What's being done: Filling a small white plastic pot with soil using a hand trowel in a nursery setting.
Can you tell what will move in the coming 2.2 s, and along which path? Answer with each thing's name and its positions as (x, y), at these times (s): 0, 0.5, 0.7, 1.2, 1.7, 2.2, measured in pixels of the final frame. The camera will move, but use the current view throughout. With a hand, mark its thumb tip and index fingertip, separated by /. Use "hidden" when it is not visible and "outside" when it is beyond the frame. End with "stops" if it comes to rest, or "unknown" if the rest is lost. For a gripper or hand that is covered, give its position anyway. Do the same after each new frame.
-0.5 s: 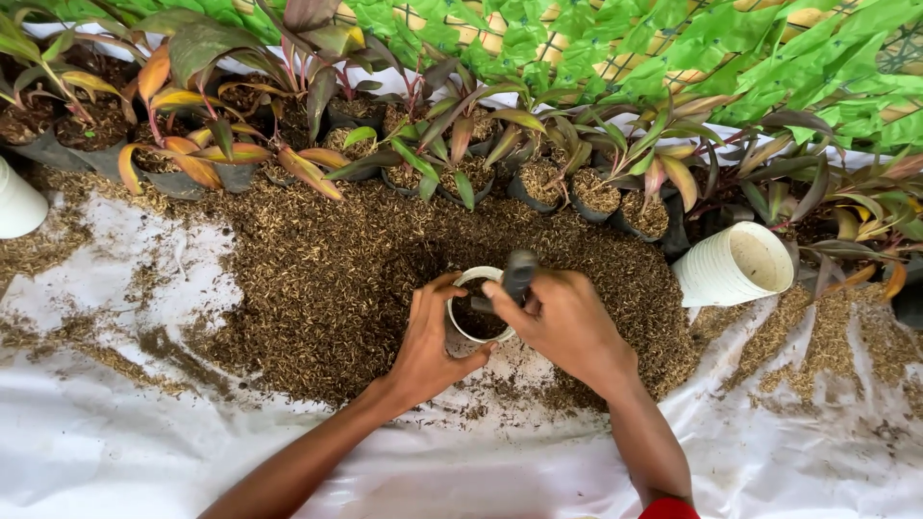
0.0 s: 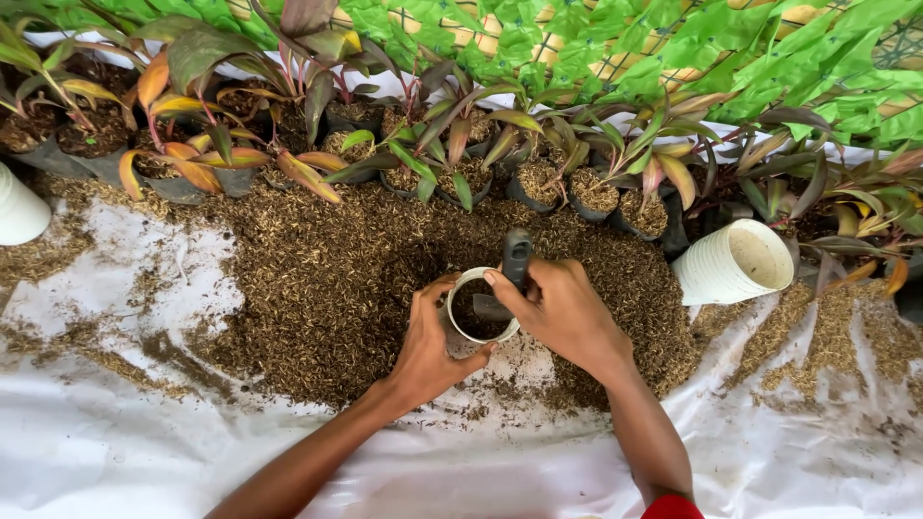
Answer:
small white plastic pot: (482, 307) (482, 308) (480, 308) (499, 333) (506, 346) (507, 354)
hand trowel with dark handle: (509, 277) (526, 275) (504, 277) (552, 249) (564, 268) (563, 270)
left hand: (488, 349)/(456, 290) (488, 348)/(457, 289) (489, 348)/(457, 288) (504, 374)/(474, 310) (504, 393)/(486, 329) (508, 403)/(490, 331)
right hand: (497, 288)/(504, 299) (517, 279)/(511, 282) (497, 293)/(493, 302) (544, 261)/(536, 255) (576, 278)/(557, 255) (571, 279)/(559, 262)

